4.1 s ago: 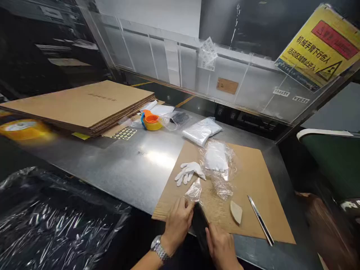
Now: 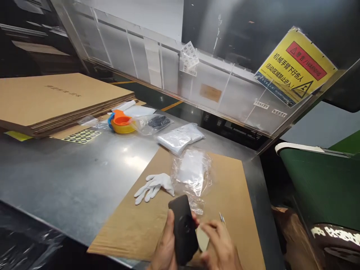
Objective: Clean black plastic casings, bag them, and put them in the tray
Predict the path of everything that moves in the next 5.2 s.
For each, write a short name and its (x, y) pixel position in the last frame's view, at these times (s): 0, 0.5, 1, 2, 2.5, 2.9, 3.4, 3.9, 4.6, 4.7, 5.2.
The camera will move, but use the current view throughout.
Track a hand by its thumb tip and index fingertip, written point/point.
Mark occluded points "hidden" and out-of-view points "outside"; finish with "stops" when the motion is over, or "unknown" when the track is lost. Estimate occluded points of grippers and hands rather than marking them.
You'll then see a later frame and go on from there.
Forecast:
black plastic casing: (183, 229) (158, 269) outside outside (134, 266) outside outside (145, 266) outside outside outside
beige wedge-shaped cleaning block: (202, 238) (178, 251) outside (166, 261) outside (159, 260) outside outside (204, 233) (207, 230) (207, 230)
left hand: (176, 210)/(197, 214) (160, 230)/(179, 224) outside outside/(161, 268) (139, 223)/(156, 239) (140, 245)/(167, 263) (141, 232)/(166, 250) (151, 233)/(161, 243) outside/(158, 253) outside/(160, 257) outside/(154, 269)
right hand: (199, 253)/(203, 220) (178, 267)/(177, 239) outside outside/(158, 248) outside outside/(138, 264) outside outside (189, 243)/(192, 224) (168, 268)/(174, 238) outside

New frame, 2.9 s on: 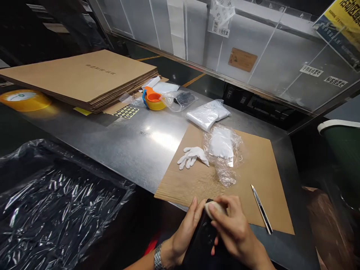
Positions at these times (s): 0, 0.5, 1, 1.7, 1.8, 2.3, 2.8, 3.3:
black plastic casing: (202, 237) (204, 213) (202, 211) (207, 217) (209, 217) (210, 228) stops
beige wedge-shaped cleaning block: (213, 209) (199, 239) (205, 241) (239, 197) (242, 196) stops
left hand: (198, 197)/(221, 212) (196, 188)/(218, 203) (201, 191)/(212, 198) (214, 231)/(213, 204) (216, 236)/(216, 207) (217, 244)/(215, 214) (218, 239)/(218, 214) (217, 234)/(217, 214)
right hand: (218, 224)/(206, 208) (201, 243)/(191, 229) (203, 249)/(194, 239) (234, 202)/(234, 189) (224, 215)/(224, 196) (221, 228)/(221, 223) stops

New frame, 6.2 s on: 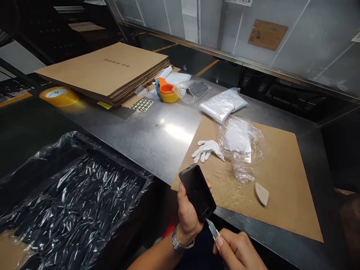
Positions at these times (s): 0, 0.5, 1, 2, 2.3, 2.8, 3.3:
black plastic casing: (197, 192) (197, 193) (186, 194) (190, 192) (193, 192) (200, 192) (195, 192)
utility knife: hidden hidden hidden (218, 233) (230, 225) (209, 246) (226, 223)
left hand: (181, 181)/(205, 182) (181, 184)/(203, 185) (168, 190)/(181, 169) (173, 186)/(186, 172) (177, 180)/(200, 182) (187, 179)/(205, 184) (183, 177)/(203, 183)

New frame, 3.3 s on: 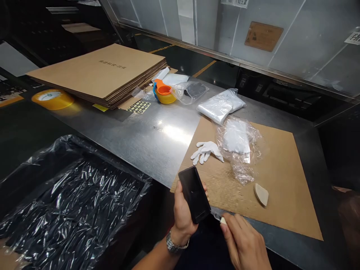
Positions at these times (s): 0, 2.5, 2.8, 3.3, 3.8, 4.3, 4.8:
black plastic casing: (195, 194) hidden (200, 194) (213, 205) (223, 216) (225, 228) (230, 238)
utility knife: (227, 225) (218, 247) (233, 224) (283, 210) (286, 216) stops
right hand: (226, 225)/(222, 220) (215, 229)/(213, 256) (226, 219)/(223, 230) (279, 204)/(283, 200) (215, 241)/(217, 237) (227, 215)/(230, 218) (237, 210)/(233, 206)

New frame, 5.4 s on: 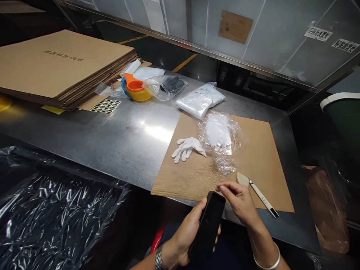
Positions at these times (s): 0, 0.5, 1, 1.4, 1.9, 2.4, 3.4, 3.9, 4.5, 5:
black plastic casing: (208, 227) (206, 223) (206, 216) (206, 215) (203, 214) (205, 220) (200, 216) (200, 216) (202, 221) (200, 222)
left hand: (205, 198)/(219, 224) (203, 198)/(216, 215) (200, 199)/(208, 202) (201, 202)/(208, 196) (194, 198)/(205, 203) (198, 196)/(209, 206) (197, 193)/(212, 214) (198, 192)/(206, 212) (202, 195)/(215, 217) (202, 197)/(216, 216)
right hand: (221, 189)/(216, 190) (217, 195)/(213, 200) (214, 195)/(211, 195) (210, 196)/(207, 196) (212, 199)/(208, 196) (210, 195)/(213, 213) (220, 259)/(204, 264) (205, 238)/(208, 234) (212, 204)/(209, 193) (203, 210)/(202, 201)

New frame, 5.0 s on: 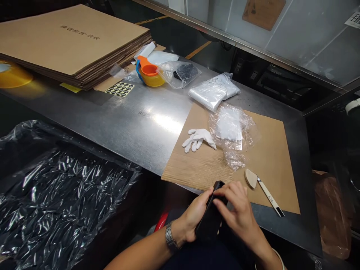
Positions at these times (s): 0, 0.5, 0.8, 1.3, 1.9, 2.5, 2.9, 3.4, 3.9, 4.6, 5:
black plastic casing: (211, 211) (232, 191) (223, 198) (225, 208) (220, 208) (219, 209) (218, 209) (220, 209) (221, 210) stops
utility knife: (270, 197) (270, 197) (272, 195) (267, 197) (232, 212) (232, 212) (231, 211) (237, 205) (231, 210) (232, 205) (235, 205)
left hand: (213, 188)/(226, 208) (212, 174)/(219, 174) (222, 184)/(218, 175) (224, 196)/(216, 179) (217, 200)/(210, 183) (216, 199)/(209, 182) (216, 199)/(208, 182) (218, 200)/(210, 183) (221, 203)/(212, 185) (222, 204)/(214, 186) (222, 204)/(216, 187)
right hand: (216, 201)/(214, 192) (239, 212)/(244, 202) (266, 197)/(266, 187) (265, 196)/(263, 189) (234, 214)/(228, 201) (234, 214)/(228, 200) (235, 214)/(227, 201) (240, 203)/(229, 199) (235, 212)/(226, 199) (235, 206)/(228, 196) (235, 204)/(227, 204)

